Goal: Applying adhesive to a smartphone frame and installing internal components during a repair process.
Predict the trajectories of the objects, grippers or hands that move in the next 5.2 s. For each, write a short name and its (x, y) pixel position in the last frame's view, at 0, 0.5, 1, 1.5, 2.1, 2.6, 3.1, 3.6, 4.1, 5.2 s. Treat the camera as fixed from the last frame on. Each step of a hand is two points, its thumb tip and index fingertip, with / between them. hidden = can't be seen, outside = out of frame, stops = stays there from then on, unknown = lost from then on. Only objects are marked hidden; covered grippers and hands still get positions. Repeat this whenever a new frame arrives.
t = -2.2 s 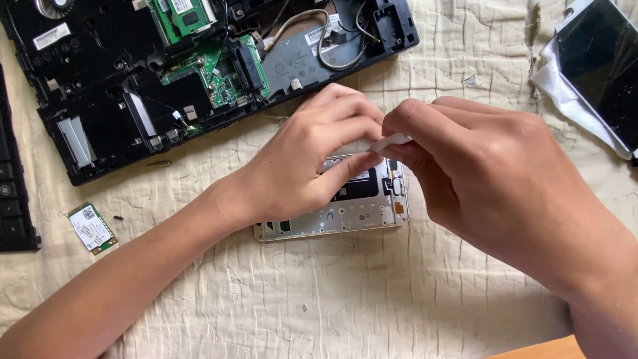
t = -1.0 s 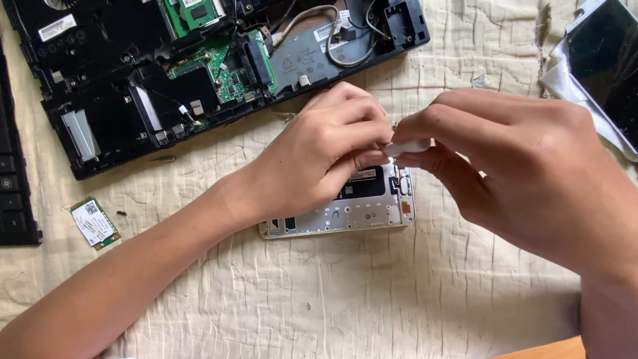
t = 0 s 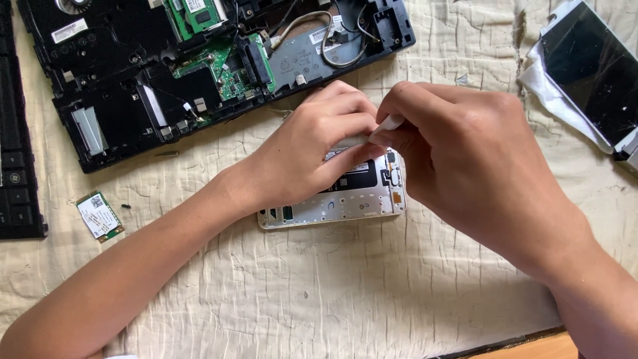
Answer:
white precision screwdriver: (389, 124) (398, 142) (388, 144) (439, 110) (432, 107) (430, 108) (426, 109) (423, 110) (418, 118) (413, 124)
left hand: (385, 150)/(374, 151) (362, 121)/(392, 115) (351, 117)/(381, 120) (371, 143)/(367, 136) (367, 135)/(364, 138) (368, 130)/(365, 132) (367, 130)/(366, 131) (369, 132)/(366, 131) (372, 141)/(367, 138) (374, 143)/(367, 143)
right hand: (402, 119)/(400, 136) (397, 140)/(405, 130) (394, 139)/(396, 135) (455, 98)/(454, 92) (447, 98)/(447, 89) (443, 102)/(447, 89) (435, 100)/(439, 92) (431, 100)/(435, 98) (427, 110)/(430, 108) (414, 124)/(427, 122)

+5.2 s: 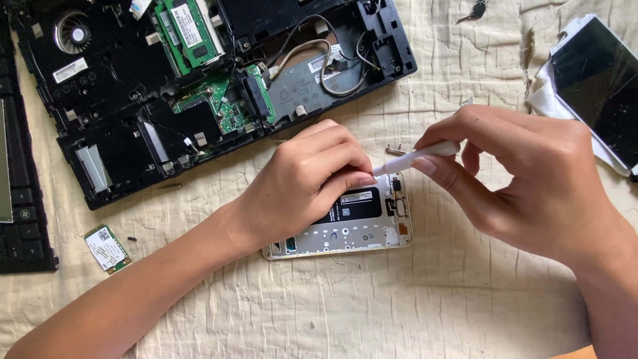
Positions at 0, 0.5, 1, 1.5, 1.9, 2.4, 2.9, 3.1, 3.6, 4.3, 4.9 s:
white precision screwdriver: (415, 159) (415, 160) (416, 161) (417, 162) (430, 221) (415, 247) (411, 244) (411, 245) (408, 244) (395, 252) (392, 254)
left hand: (374, 176)/(368, 177) (376, 178)/(368, 176) (380, 185)/(372, 175) (382, 191)/(377, 167) (372, 166)/(374, 163) (389, 217)/(379, 175) (388, 217)/(376, 178) (388, 217)/(375, 177) (390, 216)/(376, 177) (402, 266)/(392, 230) (376, 230)/(395, 253)
right hand: (415, 158)/(429, 156) (416, 161)/(428, 159) (415, 163)/(428, 159) (418, 162)/(436, 160) (423, 230)/(423, 212) (404, 251)/(410, 244) (399, 246)/(409, 240) (399, 248)/(410, 241) (397, 249)/(409, 241) (356, 281)/(420, 264) (435, 273)/(393, 252)

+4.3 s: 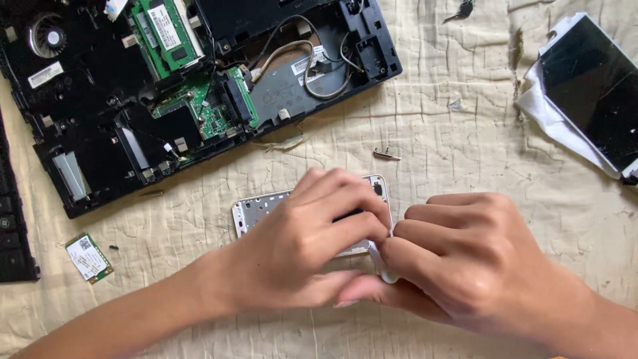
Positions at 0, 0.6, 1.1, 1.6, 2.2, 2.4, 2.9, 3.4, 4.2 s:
left hand: (388, 276)/(378, 239) (363, 238)/(382, 262) (387, 274)/(380, 260) (380, 255)/(394, 268) (365, 248)/(372, 262) (371, 261)/(400, 254) (380, 261)/(384, 255) (382, 271)/(392, 251) (384, 257)/(389, 254)
right hand: (340, 293)/(406, 274) (417, 289)/(376, 265) (345, 319)/(420, 289) (406, 296)/(391, 282) (356, 298)/(409, 292) (379, 303)/(413, 302) (355, 298)/(412, 292) (395, 300)/(403, 286) (401, 293)/(413, 281)

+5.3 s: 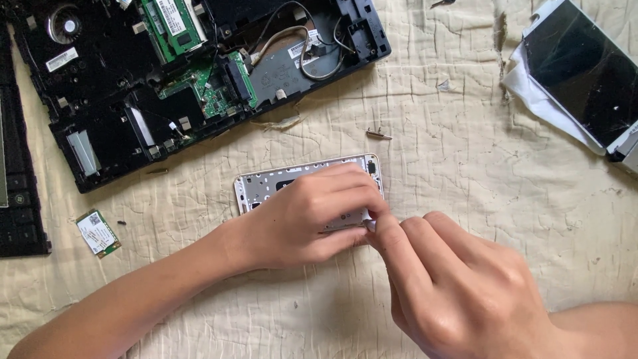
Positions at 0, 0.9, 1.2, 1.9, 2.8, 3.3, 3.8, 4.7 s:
white precision screwdriver: (371, 225) (460, 111) (458, 113) (444, 118) (460, 170) (455, 141) (448, 108) (432, 133)
metal screwdriver bit: (378, 136) (378, 136) (378, 136) (378, 136) (386, 154) (384, 141) stops
left hand: (376, 230)/(378, 222) (330, 176)/(359, 140) (333, 173)/(347, 136) (346, 176)/(354, 145) (279, 182)/(296, 136) unknown
right hand: (406, 242)/(383, 215) (485, 104)/(500, 83) (476, 112)/(491, 88) (458, 114)/(470, 95) (483, 177)/(487, 154) unknown

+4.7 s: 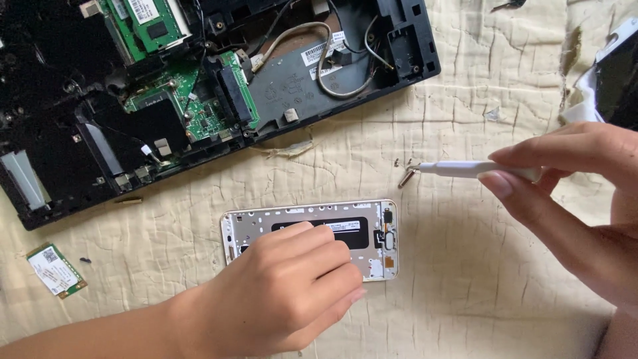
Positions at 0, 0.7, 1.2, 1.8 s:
white precision screwdriver: (471, 170) (488, 159) (427, 265) (423, 264)
tiny dark screw: (410, 162) (425, 174) (358, 266) (356, 253)
left hand: (362, 287)/(330, 293) (374, 289)/(339, 278) (359, 260)/(364, 239) (346, 252)/(343, 255)
right hand: (498, 182)/(513, 153) (509, 157)/(528, 133) (441, 269)/(460, 257) (442, 276)/(455, 250)

